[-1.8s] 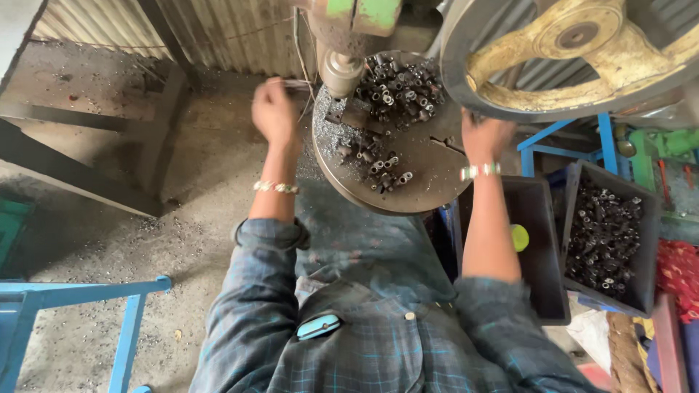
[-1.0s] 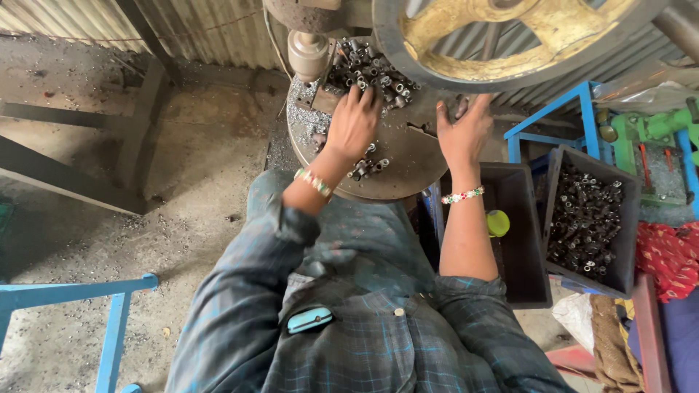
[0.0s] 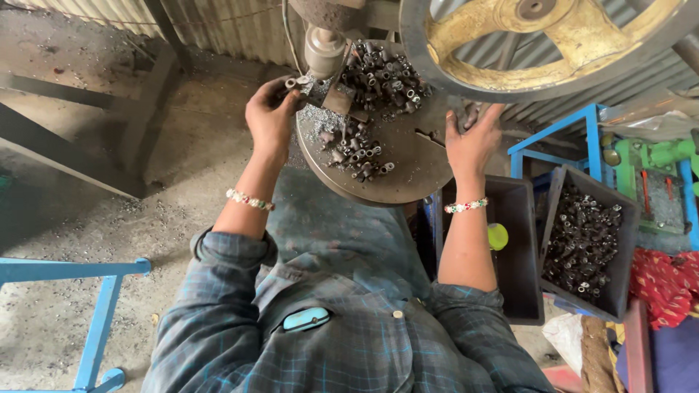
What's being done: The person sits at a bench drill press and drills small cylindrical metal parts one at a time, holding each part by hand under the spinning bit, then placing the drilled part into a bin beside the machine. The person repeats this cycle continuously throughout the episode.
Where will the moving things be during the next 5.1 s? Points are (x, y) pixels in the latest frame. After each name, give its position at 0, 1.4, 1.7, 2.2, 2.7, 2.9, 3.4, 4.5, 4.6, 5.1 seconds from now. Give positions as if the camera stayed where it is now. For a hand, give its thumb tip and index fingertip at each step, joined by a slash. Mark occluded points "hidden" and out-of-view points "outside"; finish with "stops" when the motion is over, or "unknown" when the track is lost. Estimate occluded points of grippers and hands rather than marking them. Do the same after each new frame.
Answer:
steel drill feed lever: (508, 52) (515, 33) (538, 139) (508, 62) (503, 68) (504, 72) (582, 161) (502, 53) stops
small cylindrical metal part: (297, 83) (303, 77) (304, 76) (291, 80) (300, 75) (303, 75) (305, 81) (359, 124) hidden hidden
left hand: (295, 89)/(288, 75) (299, 66)/(299, 67) (301, 64)/(302, 66) (277, 66)/(279, 81) (291, 59)/(284, 69) (299, 61)/(293, 71) (304, 60)/(304, 77) (360, 135)/(350, 131) (372, 122)/(367, 112) (376, 107)/(374, 89)
right hand: (448, 113)/(500, 88) (449, 84)/(480, 65) (459, 21)/outside (446, 119)/(484, 102) (447, 118)/(481, 108) (448, 116)/(478, 110) (450, 54)/(485, 31) (446, 117)/(501, 96) (446, 117)/(501, 97) (446, 117)/(494, 97)

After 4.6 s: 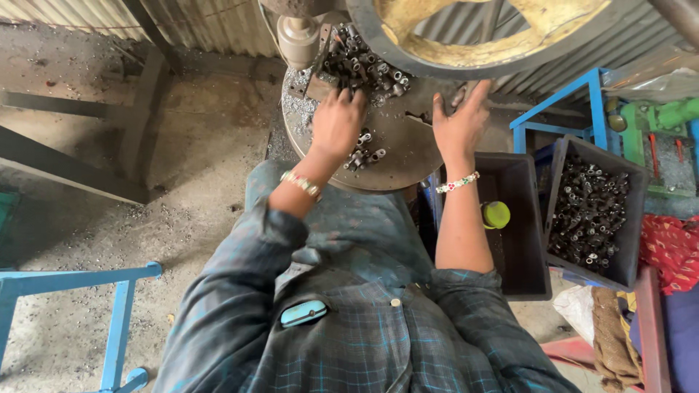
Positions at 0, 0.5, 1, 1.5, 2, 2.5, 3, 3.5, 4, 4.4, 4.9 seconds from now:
steel drill feed lever: (489, 24) (489, 27) (494, 29) (494, 39) (492, 62) (541, 128) (489, 60) (485, 64) (566, 146) (479, 51) (488, 33)
small cylindrical metal part: hidden hidden (263, 81) (280, 89) (289, 73) (285, 70) (269, 74) (279, 72) (284, 73) (266, 69) hidden
left hand: (361, 109)/(355, 99) (364, 93)/(360, 75) (267, 84)/(266, 71) (278, 69)/(280, 69) (285, 66)/(285, 67) (281, 58)/(287, 61) (255, 60)/(258, 75) (269, 59)/(272, 77) (284, 51)/(284, 69) (243, 54)/(251, 63) (341, 131)/(333, 124)
right hand: (437, 98)/(491, 72) (437, 98)/(484, 74) (440, 97)/(492, 68) (442, 96)/(472, 80) (444, 97)/(462, 89) (431, 2)/outside (436, 96)/(467, 81) (438, 105)/(463, 89) (433, 21)/(459, 1) (432, 68)/(459, 51) (436, 105)/(492, 79)

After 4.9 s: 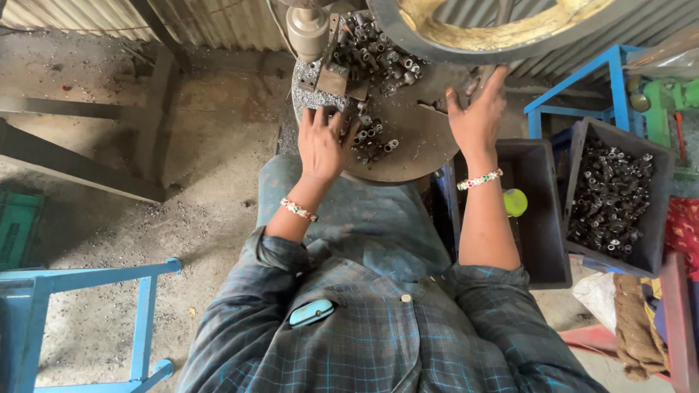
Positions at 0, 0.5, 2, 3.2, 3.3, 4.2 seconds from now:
steel drill feed lever: (502, 15) (502, 77) (498, 85) stops
handful of dark metal parts: hidden (463, 96) outside hidden hidden outside
bunch of small metal parts: (369, 140) (369, 140) (369, 140) (344, 135) (348, 136) (370, 138)
left hand: (355, 122)/(347, 115) (486, 115)/(461, 67) outside outside outside outside
right hand: (449, 92)/(507, 62) (459, 121)/(500, 99) (452, 117)/(495, 96) (328, 160)/(330, 124) (335, 155)/(338, 124) (356, 173)/(353, 132)

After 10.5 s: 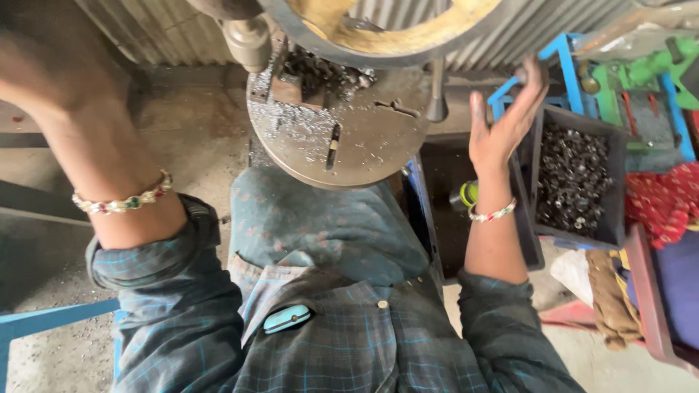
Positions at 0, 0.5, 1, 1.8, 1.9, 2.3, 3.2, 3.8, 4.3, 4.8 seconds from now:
steel drill feed lever: (438, 74) (451, 19) (442, 30) (417, 98) (418, 96) (424, 82) (453, 6) (458, 21) (563, 119) (581, 111)
cluster of dark metal parts: hidden hidden hidden hidden hidden (343, 95) (359, 104) stops
small cylindrical metal part: hidden hidden hidden hidden hidden hidden (243, 96) (258, 91) (254, 82) (253, 78)
right hand: (469, 97)/(509, 71) (407, 98)/(441, 58) (404, 99)/(436, 67) (394, 99)/(431, 61) (393, 95)/(435, 58) (398, 83)/(442, 49) (411, 75)/(445, 48) (414, 80)/(433, 70) (395, 30)/outside (397, 41)/(424, 10)

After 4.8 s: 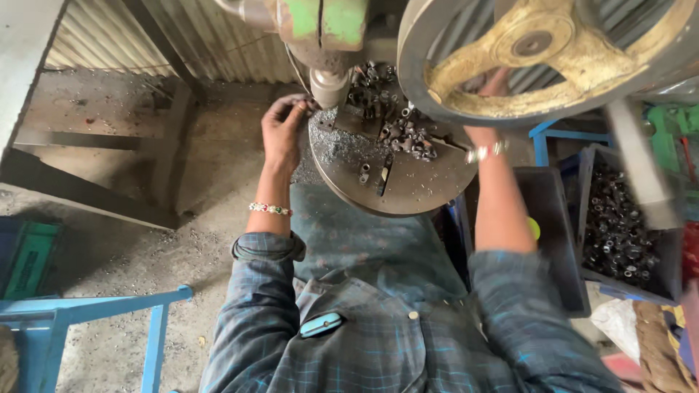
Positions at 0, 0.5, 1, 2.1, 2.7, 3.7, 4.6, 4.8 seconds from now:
steel drill feed lever: (636, 158) (509, 67) (505, 86) (487, 118) (484, 119) (511, 57) stops
small cylindrical metal part: (311, 105) (307, 106) (315, 107) (380, 177) (386, 174) stops
small cylindrical metal part: hidden hidden hidden hidden hidden (323, 141) (309, 112) (311, 109)
left hand: (298, 101)/(300, 98) (293, 96)/(296, 110) (310, 95)/(307, 106) (363, 186)/(358, 179) (370, 168)/(357, 160) (325, 146)/(317, 126) (305, 111)/(305, 111) (311, 108)/(309, 106)
right hand: (449, 79)/(479, 53) (458, 125)/(489, 117) (456, 122)/(482, 105) (459, 123)/(509, 93) (458, 123)/(509, 93) (461, 121)/(504, 97) stops

